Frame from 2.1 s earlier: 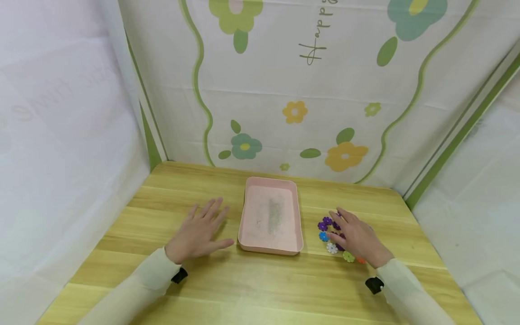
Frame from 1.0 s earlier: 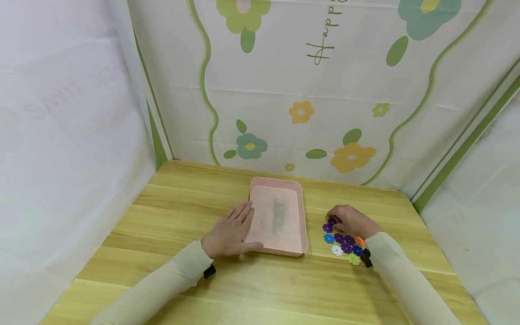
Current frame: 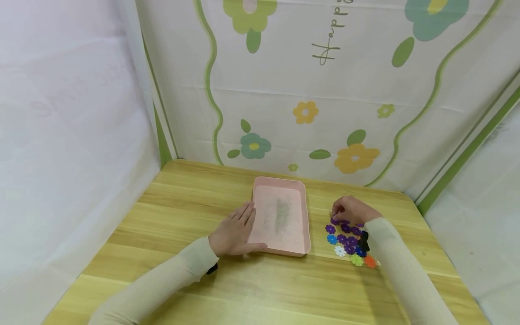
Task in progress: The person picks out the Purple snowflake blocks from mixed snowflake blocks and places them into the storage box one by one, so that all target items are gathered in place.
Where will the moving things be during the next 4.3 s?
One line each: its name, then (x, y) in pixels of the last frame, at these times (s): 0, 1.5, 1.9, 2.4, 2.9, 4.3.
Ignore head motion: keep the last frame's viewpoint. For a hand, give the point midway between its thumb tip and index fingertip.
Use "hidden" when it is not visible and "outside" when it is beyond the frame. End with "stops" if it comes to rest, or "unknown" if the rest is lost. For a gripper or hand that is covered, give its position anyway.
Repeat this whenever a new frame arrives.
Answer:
purple snowflake block: (335, 221) (267, 191) stops
right hand: (334, 220) (272, 190) (268, 191) (272, 190) (299, 199) (330, 229)

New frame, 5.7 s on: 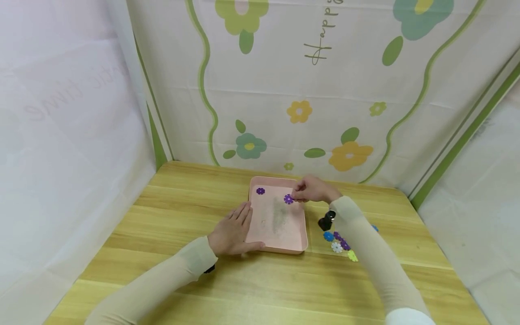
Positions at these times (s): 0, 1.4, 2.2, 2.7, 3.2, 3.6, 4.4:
purple snowflake block: (288, 199) (260, 201) stops
right hand: (294, 199) (269, 199) (345, 194) (360, 214) (357, 223) (358, 226) (350, 211)

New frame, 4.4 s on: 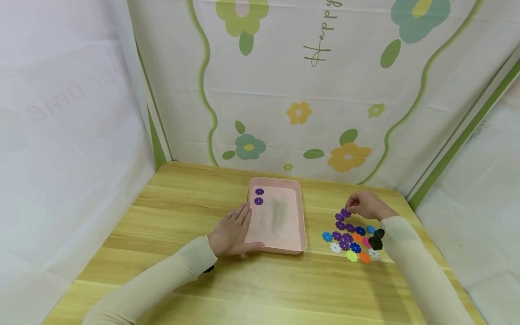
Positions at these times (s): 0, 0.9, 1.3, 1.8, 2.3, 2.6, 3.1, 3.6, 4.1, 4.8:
purple snowflake block: (346, 213) (278, 206) (263, 208) (260, 212) stops
right hand: (349, 212) (278, 204) (263, 206) (260, 210) (264, 207) (282, 201) (326, 200) (348, 208) (346, 215) (348, 224)

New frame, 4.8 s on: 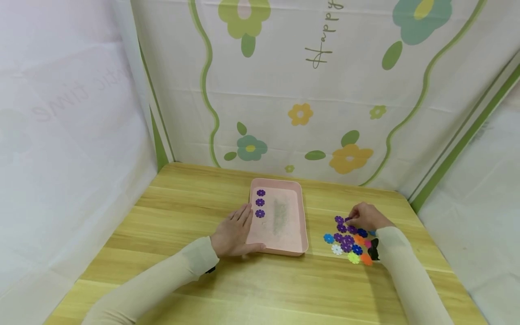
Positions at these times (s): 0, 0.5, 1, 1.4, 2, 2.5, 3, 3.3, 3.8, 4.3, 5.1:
purple snowflake block: (349, 218) (349, 220) (327, 214) (295, 214) (263, 221) (260, 225) stops
right hand: (350, 226) (352, 223) (330, 213) (297, 213) (265, 219) (260, 223) (270, 217) (292, 209) (332, 208) (343, 220) (341, 221)

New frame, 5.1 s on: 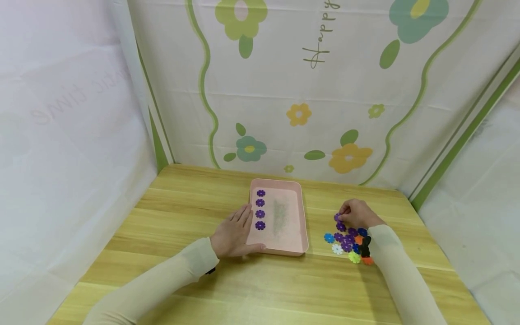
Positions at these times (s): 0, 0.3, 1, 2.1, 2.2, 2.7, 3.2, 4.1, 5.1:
purple snowflake block: (338, 218) (338, 219) (301, 220) (260, 239) stops
right hand: (341, 221) (342, 220) (305, 220) (264, 239) (264, 239) (268, 235) (301, 219) (343, 228) (343, 229)

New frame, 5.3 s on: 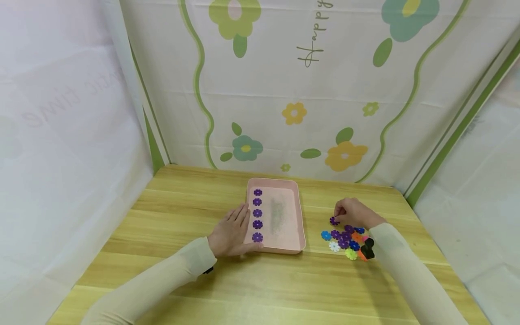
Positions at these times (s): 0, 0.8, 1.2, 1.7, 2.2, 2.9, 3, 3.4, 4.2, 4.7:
purple snowflake block: (334, 220) (299, 194) (284, 187) (283, 191) stops
purple snowflake block: (335, 234) (335, 234) (335, 234) (335, 234) (335, 234) (335, 234) (335, 234) (335, 234) (337, 232) (331, 222)
right hand: (337, 221) (302, 193) (286, 187) (284, 190) (283, 191) (296, 201) (302, 205) (324, 223) (335, 233) (337, 221)

